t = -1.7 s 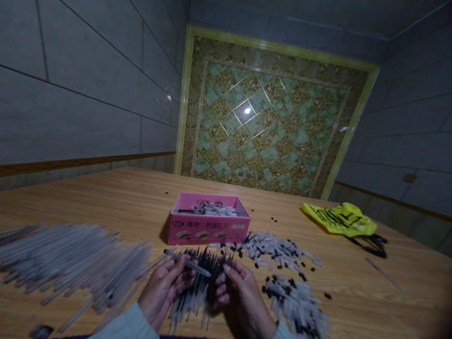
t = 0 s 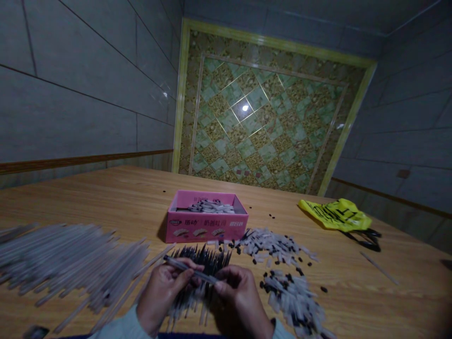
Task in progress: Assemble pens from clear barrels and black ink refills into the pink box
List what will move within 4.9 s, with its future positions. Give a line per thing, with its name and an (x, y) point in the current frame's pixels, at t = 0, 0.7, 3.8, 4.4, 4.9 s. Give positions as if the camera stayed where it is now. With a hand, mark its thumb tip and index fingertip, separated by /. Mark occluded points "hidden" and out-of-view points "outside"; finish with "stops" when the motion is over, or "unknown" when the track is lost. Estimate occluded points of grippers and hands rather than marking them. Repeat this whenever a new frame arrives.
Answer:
pile of clear caps and black plugs: (270, 246) (270, 246) (261, 247) (255, 249) (249, 254)
right hand: (214, 286)/(218, 282) (217, 284)/(220, 289) (262, 235)/(259, 238) (249, 244)/(242, 241) (238, 245)/(235, 247)

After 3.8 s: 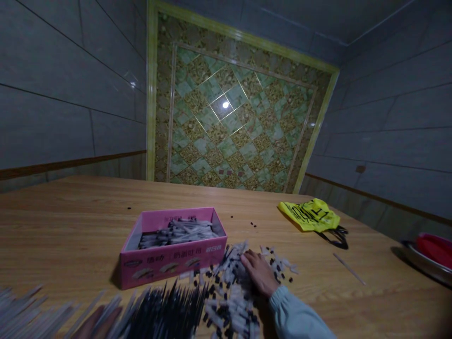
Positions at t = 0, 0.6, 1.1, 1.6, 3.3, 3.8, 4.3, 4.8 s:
pile of clear caps and black plugs: (242, 273) (234, 282) (228, 288) (237, 291) stops
right hand: (242, 257)/(240, 258) (228, 273)/(221, 270) (216, 275)/(212, 277) (192, 321)/(185, 328) unknown

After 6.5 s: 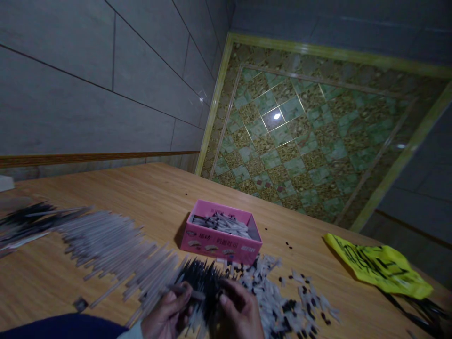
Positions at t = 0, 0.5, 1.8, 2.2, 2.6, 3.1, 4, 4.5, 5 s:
clear pen barrel: (186, 291) (186, 292) (185, 295) (184, 295) (186, 294) (192, 291) (204, 295) stops
left hand: (195, 291)/(186, 286) (196, 291)/(188, 292) (198, 297)/(193, 301) (200, 297)/(193, 302) (200, 297)/(194, 302) (196, 292)/(204, 284) (199, 292)/(203, 295) (196, 291)/(200, 292) (196, 290)/(199, 292)
right hand: (222, 297)/(220, 285) (214, 306)/(212, 304) (215, 302)/(212, 319) (214, 304)/(212, 321) (209, 309)/(211, 324) (252, 293)/(242, 275) (238, 306)/(230, 298) (242, 295)/(234, 279) (240, 311)/(232, 297)

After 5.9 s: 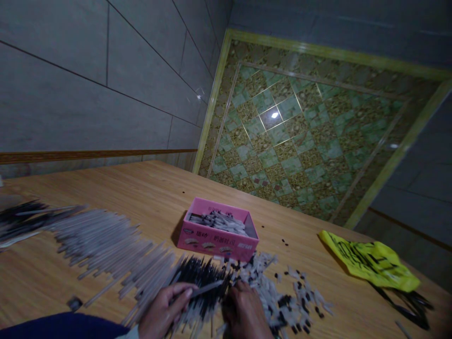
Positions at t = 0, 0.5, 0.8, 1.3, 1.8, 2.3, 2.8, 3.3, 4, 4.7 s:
clear pen barrel: (201, 291) (202, 292) (202, 295) (200, 297) (197, 302) (200, 299) (238, 228) hidden hidden hidden
clear pen barrel: hidden hidden hidden hidden hidden hidden hidden hidden (181, 259) (180, 274)
clear pen cap: hidden (232, 282) (224, 289) (221, 292) (218, 297) (222, 291) hidden hidden hidden hidden
left hand: (193, 287)/(197, 290) (192, 288)/(196, 292) (195, 288)/(197, 296) (194, 296)/(194, 297) (193, 306)/(198, 303) (196, 308)/(200, 287) (168, 282)/(169, 277) (165, 282)/(166, 274) (180, 269)/(184, 275) (190, 283)/(190, 287)
right hand: (235, 309)/(228, 302) (235, 280)/(231, 275) (228, 286)/(224, 281) (226, 291)/(220, 292) (225, 289)/(224, 308) (229, 280)/(226, 289) (252, 225)/(252, 226) (244, 248)/(243, 243) unknown

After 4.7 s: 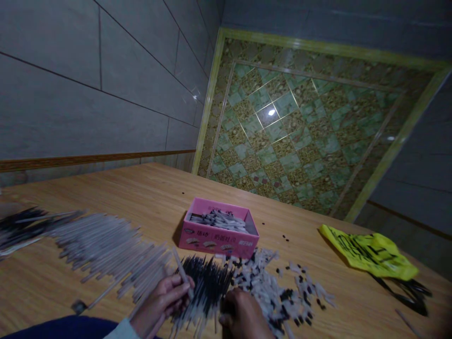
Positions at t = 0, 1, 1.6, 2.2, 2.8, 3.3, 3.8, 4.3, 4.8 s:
clear pen barrel: (182, 273) (192, 274) (190, 275) (177, 271) (182, 279) (177, 275) (179, 278) stops
left hand: (192, 282)/(192, 285) (194, 285)/(199, 285) (195, 286)/(198, 284) (182, 275)/(184, 269) (190, 283)/(189, 284) (186, 278)/(183, 275) (189, 281)/(185, 275) (190, 281)/(186, 276) (193, 285)/(187, 282)
right hand: (232, 318)/(226, 312) (233, 306)/(227, 302) (223, 311)/(221, 307) (212, 325)/(212, 326) (215, 320)/(218, 329) (232, 307)/(228, 304) (236, 304)/(230, 302) (243, 304)/(237, 299) (216, 301)/(220, 298)

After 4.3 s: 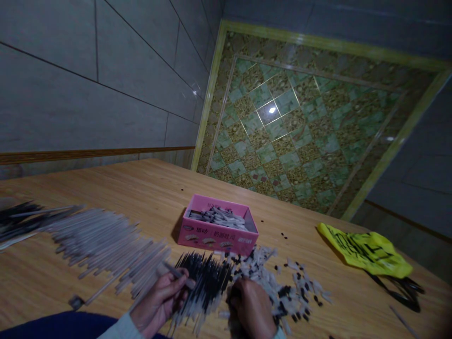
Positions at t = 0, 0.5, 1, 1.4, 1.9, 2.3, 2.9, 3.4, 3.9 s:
clear pen barrel: (179, 276) (180, 278) (179, 281) (180, 282) (180, 282) stops
left hand: (189, 278)/(185, 273) (192, 282)/(186, 279) (193, 283)/(185, 284) (192, 284)/(187, 287) (194, 284)/(188, 289) (195, 287)/(190, 293) (197, 290)/(194, 292) stops
right hand: (241, 300)/(235, 296) (215, 298)/(219, 294) (202, 311)/(209, 287) (202, 307)/(208, 301) (203, 307)/(206, 303) (204, 307)/(206, 303) (204, 298)/(206, 307) (204, 298)/(204, 316) (203, 299)/(204, 313)

